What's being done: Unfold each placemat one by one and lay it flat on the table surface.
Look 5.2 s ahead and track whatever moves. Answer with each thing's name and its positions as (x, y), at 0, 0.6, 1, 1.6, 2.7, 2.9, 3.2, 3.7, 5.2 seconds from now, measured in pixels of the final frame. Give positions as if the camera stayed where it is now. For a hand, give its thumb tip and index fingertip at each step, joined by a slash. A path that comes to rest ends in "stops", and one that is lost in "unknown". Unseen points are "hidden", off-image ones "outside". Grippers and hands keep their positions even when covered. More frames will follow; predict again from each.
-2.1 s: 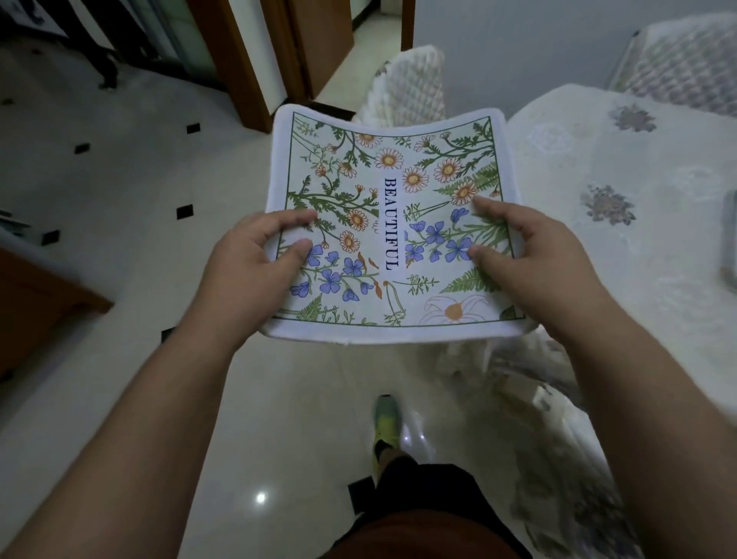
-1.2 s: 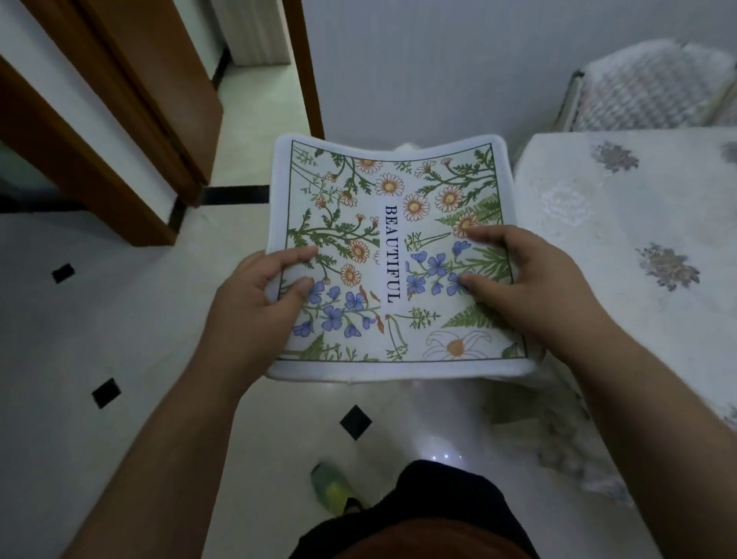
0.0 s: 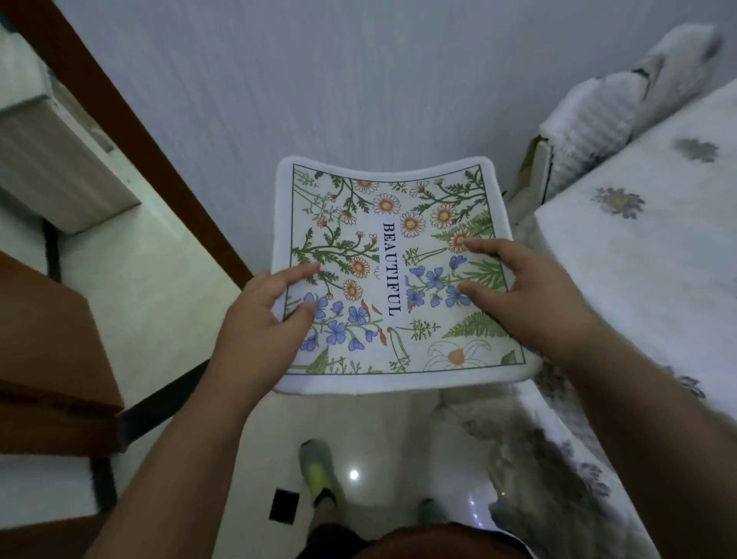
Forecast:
wildflower placemat with daisies and blue flowers: (394, 272) (440, 172) (514, 110) (649, 92) (704, 139) (691, 163) (666, 185) (661, 196) (660, 196)
left hand: (311, 295)/(317, 264) (378, 156)/(395, 132) (444, 110)/(478, 77) (592, 77)/(628, 50) (680, 107)/(731, 108) (677, 132)/(715, 143) (654, 151)/(688, 165) (649, 159)/(676, 170) (649, 197)/(712, 219)
right hand: (463, 283)/(466, 240) (485, 207)/(519, 178) (546, 142)/(577, 122) (672, 120)/(713, 110) (669, 158)/(712, 165) (651, 180)/(690, 187) (608, 193)/(634, 213) (590, 201)/(609, 221) (668, 211)/(691, 232)

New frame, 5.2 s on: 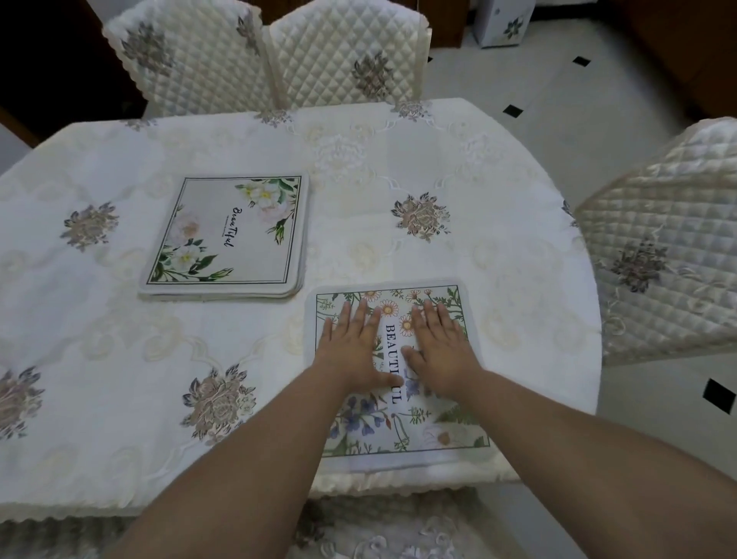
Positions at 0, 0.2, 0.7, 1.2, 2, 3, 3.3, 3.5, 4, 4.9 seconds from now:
white placemat with floral corners and black script: (230, 229) (230, 229) (230, 229) (230, 229) (230, 229) (235, 223) (254, 218) (252, 217) (167, 328) (137, 391)
left hand: (404, 377)/(375, 304) (392, 356)/(362, 295) (317, 403)/(294, 369) (297, 504)/(281, 450) (109, 349)/(104, 315) (159, 246)/(160, 250) (174, 247)/(171, 230) (170, 252)/(173, 247) (66, 382)/(72, 376) (40, 456)/(39, 455)
right hand: (405, 344)/(417, 305) (420, 318)/(443, 285) (429, 401)/(451, 363) (432, 421)/(448, 379) (243, 336)/(269, 306) (283, 247)/(313, 234) (313, 248)/(337, 231) (307, 249)/(326, 233) (234, 379)/(231, 352) (207, 444)/(209, 419)

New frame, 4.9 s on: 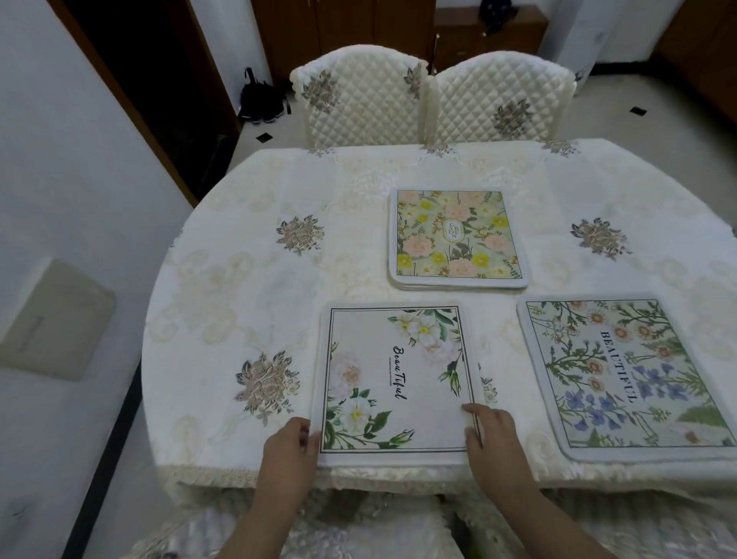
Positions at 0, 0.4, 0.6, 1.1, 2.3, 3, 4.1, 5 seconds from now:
left hand: (317, 431)/(312, 430) (393, 445)/(390, 404) (355, 441)/(341, 399) (390, 349)/(387, 319) (349, 365)/(345, 334) (9, 501)/(22, 447) outside (40, 10)/(61, 10)
right hand: (471, 429)/(464, 407) (417, 458)/(424, 411) (449, 458)/(453, 410) (399, 352)/(408, 320) (402, 336)/(409, 310) (158, 431)/(177, 362) outside (102, 17)/(135, 13)

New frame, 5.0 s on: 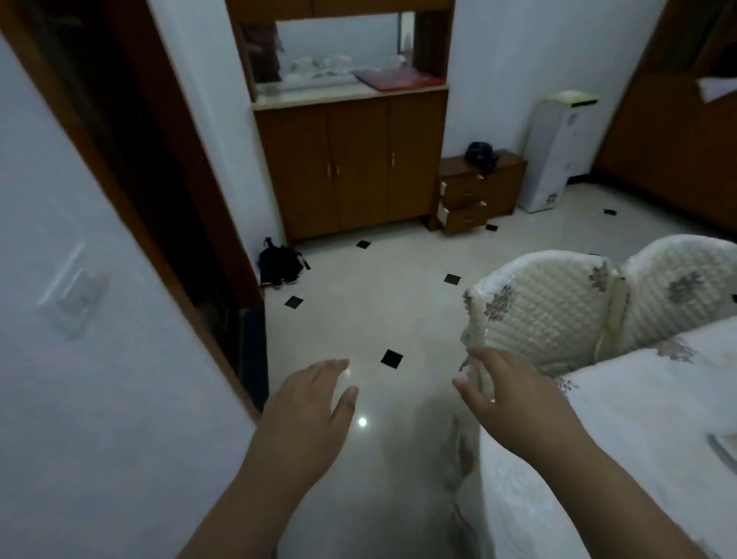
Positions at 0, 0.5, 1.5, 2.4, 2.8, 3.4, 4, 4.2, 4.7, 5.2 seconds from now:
green placemat with yellow and peach flowers: outside outside outside outside outside outside (648, 461) (641, 453) (634, 450) (633, 450)
left hand: (354, 386)/(346, 359) (433, 228)/(437, 216) (532, 164)/(550, 164) (677, 258)/(702, 269) outside outside (646, 390)/(658, 404) (644, 386)/(659, 399) (632, 384)/(646, 398) (615, 405)/(650, 430)
right hand: (456, 377)/(468, 345) (482, 252)/(501, 248) (548, 196)/(573, 207) (668, 302)/(690, 330) (736, 408)/outside outside (553, 419)/(561, 434) (549, 408)/(556, 415) (544, 409)/(546, 414) (580, 405)/(595, 435)

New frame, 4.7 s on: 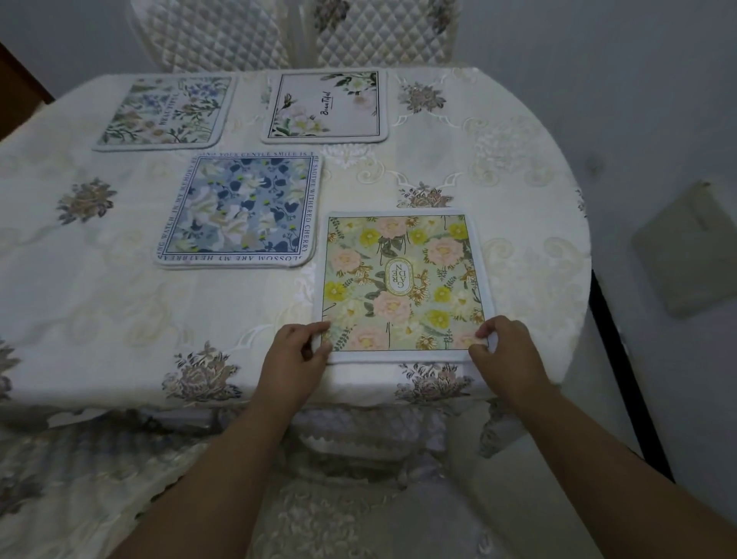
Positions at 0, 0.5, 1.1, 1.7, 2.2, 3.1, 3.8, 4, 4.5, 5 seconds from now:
blue floral placemat with lettered border: (245, 206) (245, 206) (245, 206) (245, 206) (245, 206) (245, 206) (245, 206) (245, 206) (243, 207) (233, 196)
left hand: (328, 343)/(328, 321) (383, 320)/(371, 284) (396, 239)/(385, 212) (375, 275)/(350, 247) (310, 312)/(294, 280) outside outside (44, 246)/(55, 218) (162, 221)/(169, 235) (145, 209)/(140, 178)
right hand: (476, 347)/(480, 339) (428, 335)/(440, 296) (416, 238)/(436, 210) (426, 249)/(454, 224) (426, 268)/(447, 237) outside (64, 262)/(144, 228) (175, 225)/(210, 213) (271, 240)/(314, 242) (274, 230)/(285, 228)

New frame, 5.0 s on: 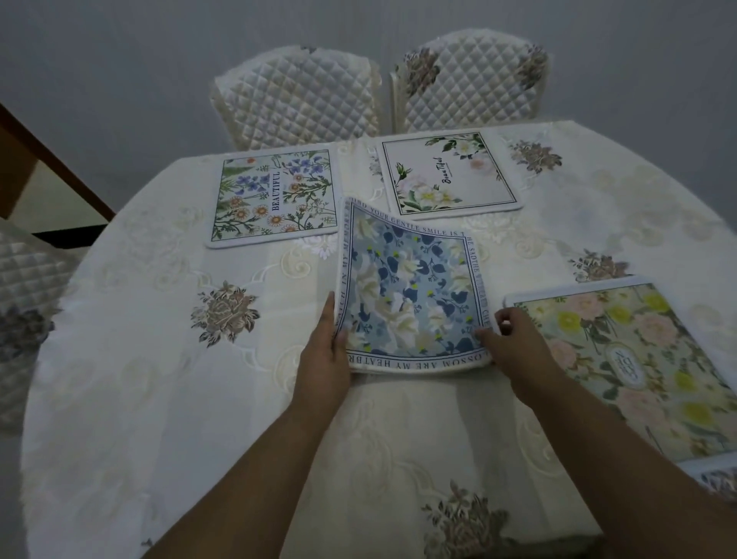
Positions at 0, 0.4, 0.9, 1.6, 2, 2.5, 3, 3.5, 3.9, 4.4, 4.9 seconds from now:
blue floral placemat with lettered border: (411, 293) (402, 283) (388, 363) (342, 486) (344, 456) (344, 448) (336, 441) (343, 443) stops
pink floral placemat: hidden hidden (399, 267) (399, 267) (399, 267) (399, 267) (399, 267) (399, 267) (399, 267) (400, 259) (393, 294)
left hand: (343, 328)/(330, 293) (337, 326)/(335, 311) (307, 426)/(293, 394) outside/(219, 541) (236, 547)/(228, 512) (242, 543)/(236, 521) (237, 547)/(224, 510) (279, 550)/(247, 480) (316, 405)/(303, 366) (349, 306)/(320, 289) (342, 326)/(332, 295)
right hand: (476, 328)/(493, 326) (475, 308)/(486, 302) (472, 404)/(485, 389) (446, 558)/(445, 533) (437, 511)/(441, 486) (438, 506)/(450, 457) (424, 506)/(428, 464) (407, 524)/(422, 458) (385, 377)/(400, 339) (449, 309)/(460, 298) (483, 314)/(470, 288)

